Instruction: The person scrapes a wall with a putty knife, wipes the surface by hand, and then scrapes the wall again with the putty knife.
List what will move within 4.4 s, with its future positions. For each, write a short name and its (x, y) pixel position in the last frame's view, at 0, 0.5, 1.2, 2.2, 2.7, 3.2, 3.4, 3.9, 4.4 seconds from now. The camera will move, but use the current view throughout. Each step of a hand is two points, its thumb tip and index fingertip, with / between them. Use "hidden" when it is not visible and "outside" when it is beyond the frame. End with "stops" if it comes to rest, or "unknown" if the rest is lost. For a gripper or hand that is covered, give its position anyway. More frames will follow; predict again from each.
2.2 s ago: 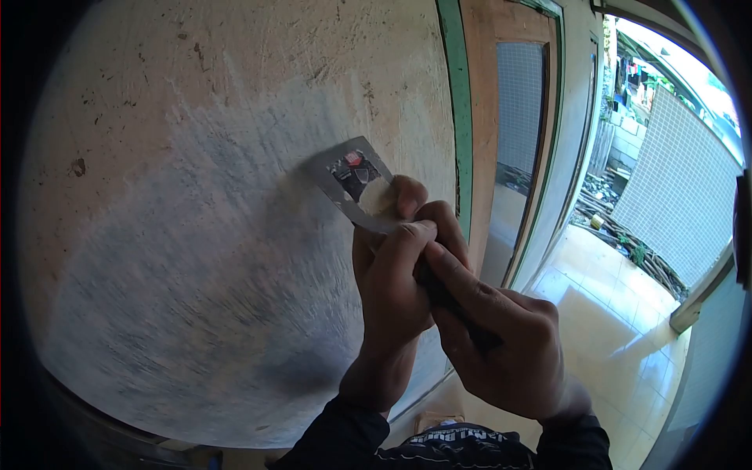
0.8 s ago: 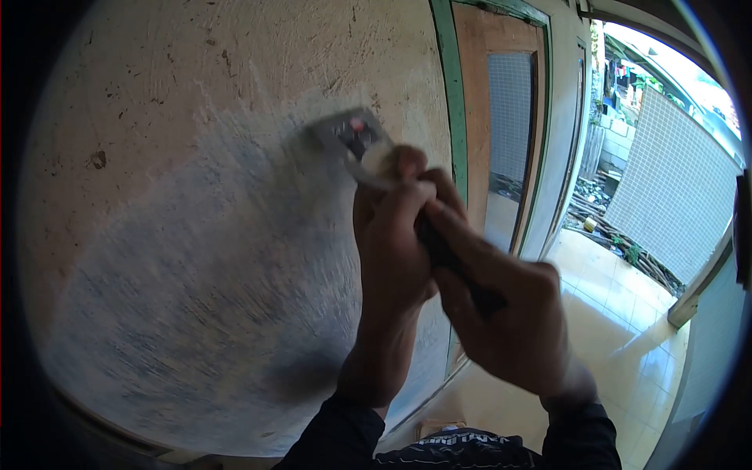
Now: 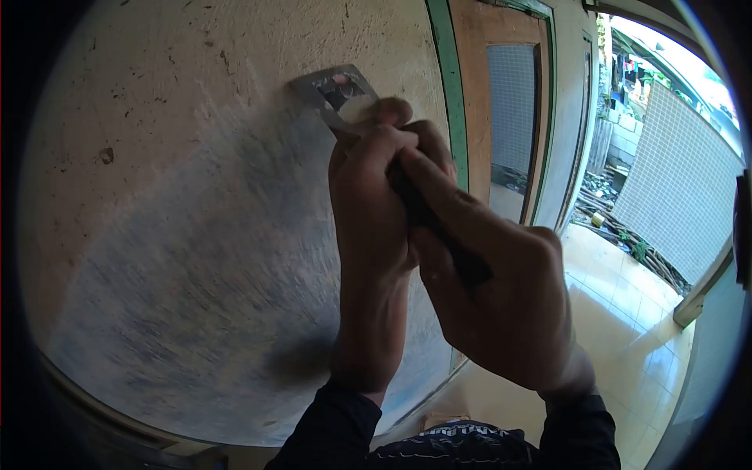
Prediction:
putty knife with black handle: (382, 159) (398, 188) (484, 333) (428, 257) (427, 255) (442, 251) (434, 255) (428, 241) (424, 235)
folded piece of pale sandpaper: (358, 112) (375, 141) hidden (412, 225) (409, 222) (421, 220) (416, 226) (408, 205) (403, 193)
left hand: (403, 134)/(408, 115) (416, 168)/(423, 153) (494, 322)/(486, 326) (440, 254)/(442, 231) (439, 253)/(439, 228) (455, 247)/(451, 222) (448, 252)/(449, 235) (439, 234)/(436, 208) (436, 223)/(433, 200)
right hand: (429, 249)/(417, 172) (444, 269)/(430, 203) (490, 365)/(491, 340) (459, 317)/(465, 277) (453, 320)/(457, 275) (472, 316)/(475, 273) (461, 319)/(464, 281) (462, 313)/(463, 270) (456, 306)/(459, 260)

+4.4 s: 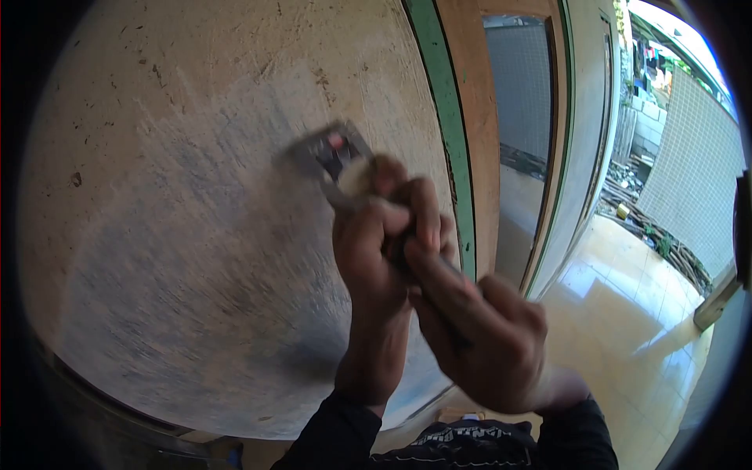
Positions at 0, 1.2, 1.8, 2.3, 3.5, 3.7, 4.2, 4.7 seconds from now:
putty knife with black handle: (383, 223) (380, 213) (375, 198) (379, 238) (432, 300) (419, 270) (408, 202) (403, 194)
folded piece of pale sandpaper: (356, 176) (350, 161) (345, 138) (356, 184) (419, 270) (401, 235) (378, 156) (372, 146)
left hand: (396, 209)/(393, 182) (392, 197)/(394, 173) (396, 182)/(386, 168) (398, 221)/(391, 206) (448, 298)/(435, 281) (441, 265)/(431, 247) (428, 190)/(426, 163) (412, 171)/(411, 149)
right hand: (427, 307)/(421, 252) (432, 305)/(421, 242) (426, 305)/(420, 240) (422, 327)/(414, 269) (454, 355)/(458, 320) (450, 338)/(457, 294) (455, 291)/(451, 230) (440, 283)/(436, 215)

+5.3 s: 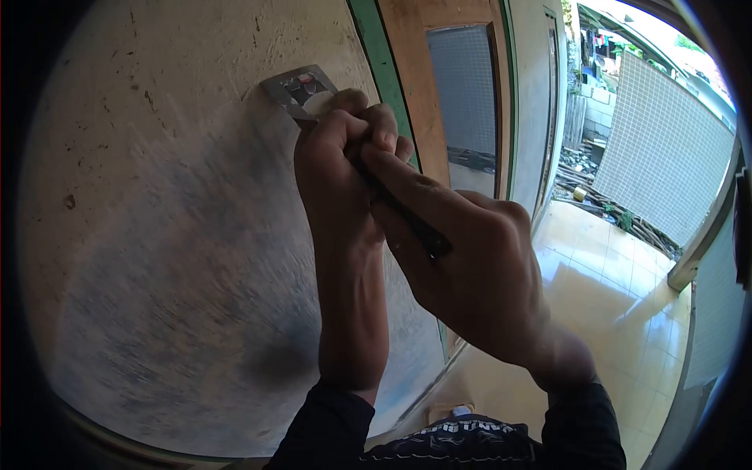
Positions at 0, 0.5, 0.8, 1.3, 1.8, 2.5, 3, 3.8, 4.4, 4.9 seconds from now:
putty knife with black handle: (344, 143) (352, 228) (350, 219) (329, 160) (320, 186) (328, 172) (350, 135) (364, 118) (337, 233) (331, 185)
folded piece of pale sandpaper: (318, 105) (332, 192) (330, 183) (307, 121) (298, 149) (304, 137) (332, 104) (346, 90) (319, 198) (311, 146)
left hand: (363, 129)/(360, 120) (366, 200)/(360, 204) (366, 201)/(359, 191) (346, 139)/(340, 136) (330, 170)/(328, 160) (339, 156)/(332, 154) (365, 114)/(362, 120) (380, 112)/(375, 113) (353, 225)/(343, 202) (349, 169)/(344, 157)
right hand: (391, 222)/(378, 159) (395, 292)/(381, 245) (397, 289)/(383, 242) (375, 229)/(359, 171) (365, 261)/(344, 204) (371, 244)/(355, 190) (383, 195)/(374, 150) (399, 186)/(396, 136) (378, 311)/(363, 261) (374, 270)/(363, 203)

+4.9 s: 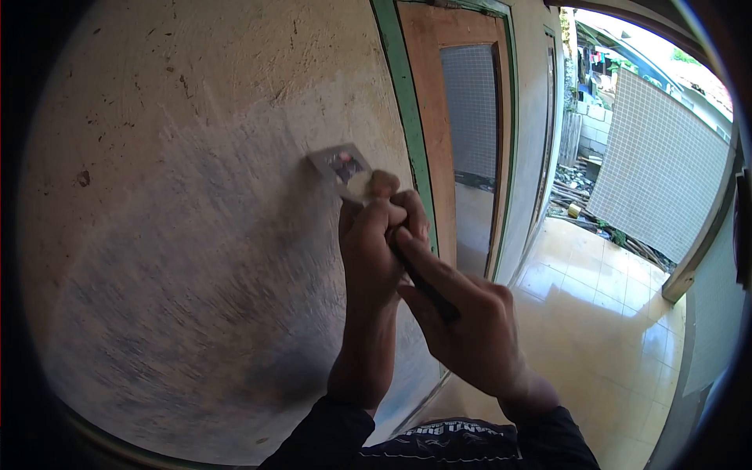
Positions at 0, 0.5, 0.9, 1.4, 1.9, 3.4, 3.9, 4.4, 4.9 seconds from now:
putty knife with black handle: (380, 223) (372, 193) (379, 181) (376, 229) (379, 188) (391, 223) (405, 247) (406, 178) (417, 233)
folded piece of pale sandpaper: (361, 184) (353, 157) (357, 142) (357, 194) (357, 146) (371, 180) (381, 206) (388, 137) (393, 192)
left hand: (397, 210)/(392, 197) (383, 187)/(387, 171) (394, 174)/(393, 152) (390, 216)/(387, 201) (389, 180)/(398, 158) (407, 203)/(408, 186) (414, 229)/(411, 217) (417, 166)/(413, 163) (415, 193)/(415, 202)
right hand: (415, 299)/(410, 241) (402, 276)/(388, 220) (414, 264)/(401, 204) (411, 304)/(394, 251) (415, 263)/(403, 204) (432, 293)/(415, 232) (443, 311)/(426, 263) (447, 241)/(430, 192) (453, 287)/(433, 249)

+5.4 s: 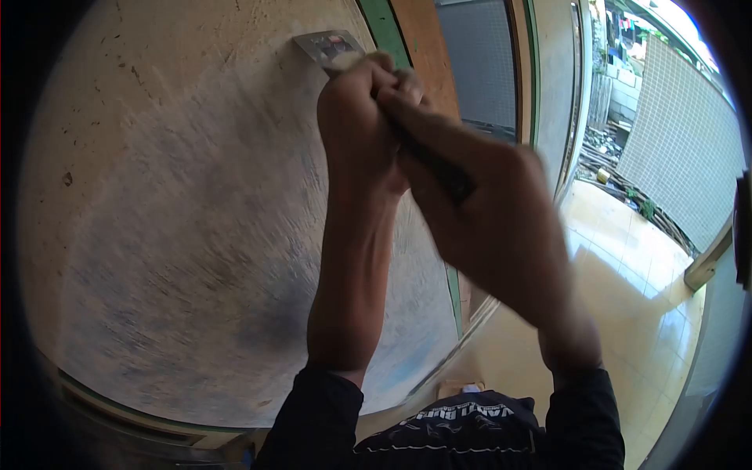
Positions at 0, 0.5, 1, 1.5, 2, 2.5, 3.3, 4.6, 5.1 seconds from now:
putty knife with black handle: (374, 100) (368, 149) (373, 119) (378, 119) (369, 134) (373, 176) (377, 181) (408, 376) (353, 411)
folded piece of pale sandpaper: (345, 61) (343, 105) (355, 79) (353, 72) (352, 87) (353, 122) hidden hidden (402, 371)
left hand: (392, 79)/(382, 82) (384, 119)/(384, 109) (392, 101)/(387, 103) (395, 92)/(392, 98) (390, 116)/(377, 120) (397, 149)/(388, 145) (390, 158)/(397, 175) (413, 369)/(421, 383) (353, 408)/(374, 414)
right hand: (410, 167)/(390, 114) (413, 219)/(388, 165) (412, 186)/(396, 135) (411, 202)/(390, 141) (393, 212)/(386, 144) (402, 256)/(392, 199) (397, 271)/(396, 194) (424, 374)/(417, 363) (423, 356)/(422, 363)

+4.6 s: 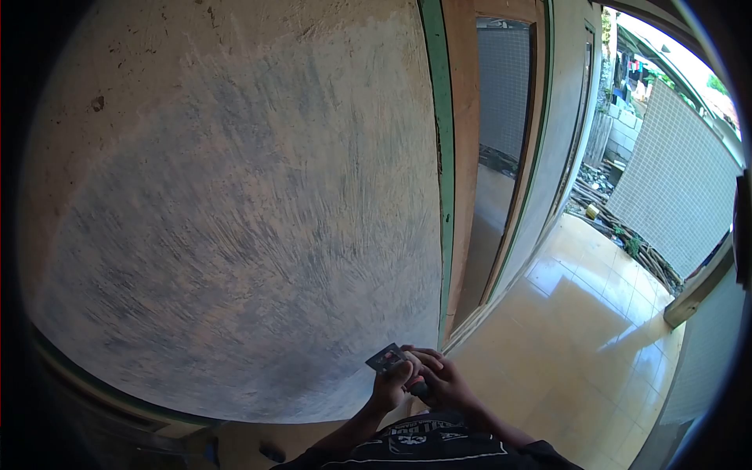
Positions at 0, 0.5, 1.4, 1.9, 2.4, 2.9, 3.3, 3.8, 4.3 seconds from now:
putty knife with black handle: (399, 370) (349, 396) (362, 366) (352, 364) (277, 366) (260, 377) (263, 376) (245, 379) (242, 373)
folded piece of pale sandpaper: hidden (397, 362) (401, 359) (364, 334) (392, 252) (353, 150) (363, 186) (341, 171) (329, 70)
left hand: (408, 361)/(414, 377) (350, 392)/(370, 401) (375, 349)/(376, 354) (360, 345)/(368, 331) (277, 371)/(304, 362) (270, 390)/(293, 389) (276, 388)/(300, 389) (211, 371)/(239, 374) (230, 362)/(243, 372)
right hand: (415, 369)/(408, 359) (414, 353)/(412, 360) (395, 335)/(393, 327) (369, 386)/(363, 334) (392, 279)/(386, 245) (355, 182)/(345, 137) (364, 207)/(354, 169) (342, 192)/(326, 158) (337, 101)/(324, 56)

